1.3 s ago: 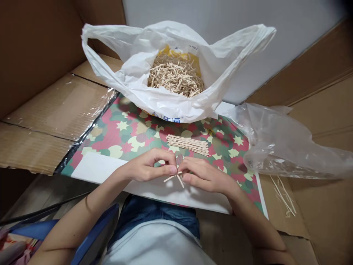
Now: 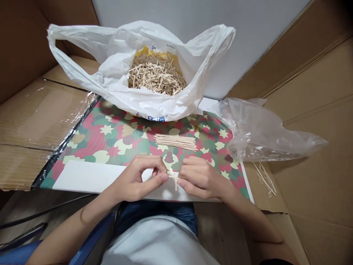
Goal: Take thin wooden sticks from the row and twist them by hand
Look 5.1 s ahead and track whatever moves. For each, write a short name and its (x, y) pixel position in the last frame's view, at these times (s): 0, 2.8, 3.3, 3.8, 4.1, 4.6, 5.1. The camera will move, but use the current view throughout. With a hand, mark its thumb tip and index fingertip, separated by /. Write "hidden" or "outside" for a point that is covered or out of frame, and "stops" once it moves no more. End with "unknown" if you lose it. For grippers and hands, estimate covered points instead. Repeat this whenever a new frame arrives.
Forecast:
left hand: (167, 174)/(163, 182) (162, 111)/(160, 86) (159, 130)/(155, 110) (158, 135)/(159, 135) (157, 135)/(159, 135) (158, 134)/(158, 135) (158, 134)/(158, 133)

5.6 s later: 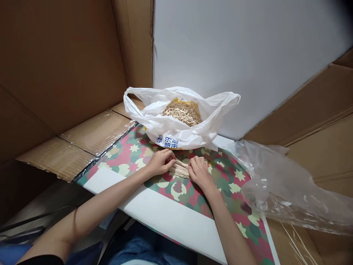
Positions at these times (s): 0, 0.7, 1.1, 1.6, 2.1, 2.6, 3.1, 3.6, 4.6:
thin wooden stick: hidden hidden hidden hidden (186, 176) (182, 187) (178, 185) (177, 183) (181, 187)
left hand: (175, 160)/(175, 160) (173, 158)/(174, 158) (172, 157)/(175, 158) (175, 154)/(179, 157) (179, 168)/(177, 175) (180, 186)/(185, 184) (176, 183)/(178, 182) (176, 183)/(177, 183) (178, 191)/(178, 193)
right hand: (190, 165)/(189, 168) (191, 166)/(190, 166) (189, 164)/(188, 163) (191, 164)/(190, 166) (198, 178)/(197, 183) (186, 188)/(187, 192) (179, 187)/(180, 190) (176, 187)/(177, 190) (183, 186)/(183, 193)

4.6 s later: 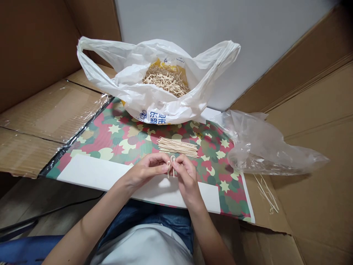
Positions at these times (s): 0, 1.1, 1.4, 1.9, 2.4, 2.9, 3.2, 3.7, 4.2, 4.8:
thin wooden stick: (172, 163) (173, 165) (173, 164) (176, 166) (173, 171) (175, 167) (175, 168) (173, 163) (172, 168) (173, 173)
left hand: (170, 168)/(170, 170) (175, 165)/(171, 168) (176, 165)/(171, 168) (175, 166)/(173, 167) (173, 172)/(170, 173) (170, 165)/(171, 160) (169, 167)/(169, 167) (170, 162)/(169, 166) (169, 165)/(169, 168) (170, 170)/(171, 175)
right hand: (175, 163)/(176, 169) (175, 166)/(177, 169) (175, 167)/(178, 171) (174, 164)/(178, 167) (173, 168)/(178, 173) (176, 165)/(179, 170) (173, 166)/(176, 170) (181, 162)/(183, 155) (174, 169)/(175, 169) (177, 172)/(180, 178)

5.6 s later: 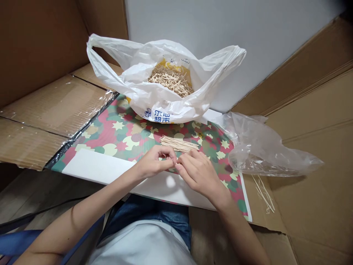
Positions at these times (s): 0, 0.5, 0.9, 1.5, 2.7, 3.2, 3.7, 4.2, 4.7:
thin wooden stick: (176, 165) (179, 171) (182, 178) (182, 194) hidden hidden hidden hidden hidden
left hand: (178, 163)/(174, 166) (177, 166)/(175, 171) (183, 175)/(170, 184) (181, 193)/(164, 203) (144, 158)/(147, 163) (130, 156)/(131, 168) (145, 160)/(146, 168) (146, 160)/(146, 167) (177, 146)/(177, 148)
right hand: (177, 165)/(180, 169) (183, 169)/(187, 178) (185, 174)/(192, 188) (194, 193)/(199, 206) (180, 127)/(183, 131) (193, 135)/(190, 139) (180, 147)/(180, 149) (181, 146)/(182, 149) (184, 149)/(186, 153)

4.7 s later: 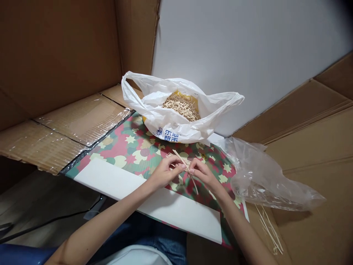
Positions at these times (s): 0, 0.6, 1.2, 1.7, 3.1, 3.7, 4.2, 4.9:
thin wooden stick: (186, 168) (167, 161) (166, 171) (180, 189) (167, 178) (179, 177) (176, 181) (177, 184)
thin wooden stick: (203, 184) (199, 156) hidden hidden hidden hidden hidden hidden
left hand: (185, 165)/(185, 167) (171, 162)/(168, 169) (169, 173)/(168, 176) (174, 194)/(171, 198) (166, 173)/(165, 173) (175, 180)/(174, 181) (174, 187)/(174, 187) (179, 187)/(174, 187)
right hand: (190, 169)/(193, 172) (202, 163)/(202, 168) (175, 177)/(174, 180) (187, 191)/(191, 197) (171, 195)/(171, 197) (183, 180)/(183, 185) (179, 183)/(176, 188) (182, 187)/(180, 193)

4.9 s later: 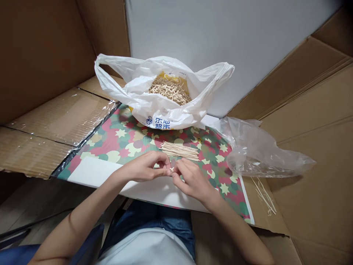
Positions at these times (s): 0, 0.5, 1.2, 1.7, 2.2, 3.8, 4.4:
thin wooden stick: (172, 170) (170, 170) (171, 170) (172, 164) (170, 164) (167, 176) (172, 166)
left hand: (173, 173)/(169, 173) (175, 167)/(170, 173) (175, 167)/(171, 173) (172, 162)/(168, 163) (171, 166)/(169, 169) (174, 177)/(170, 176) (172, 161)/(169, 163)
right hand: (177, 172)/(175, 178) (175, 169)/(177, 172) (173, 168)/(176, 172) (174, 165)/(176, 169) (173, 165)/(174, 165) (168, 165)/(168, 173) (170, 166)/(170, 165)

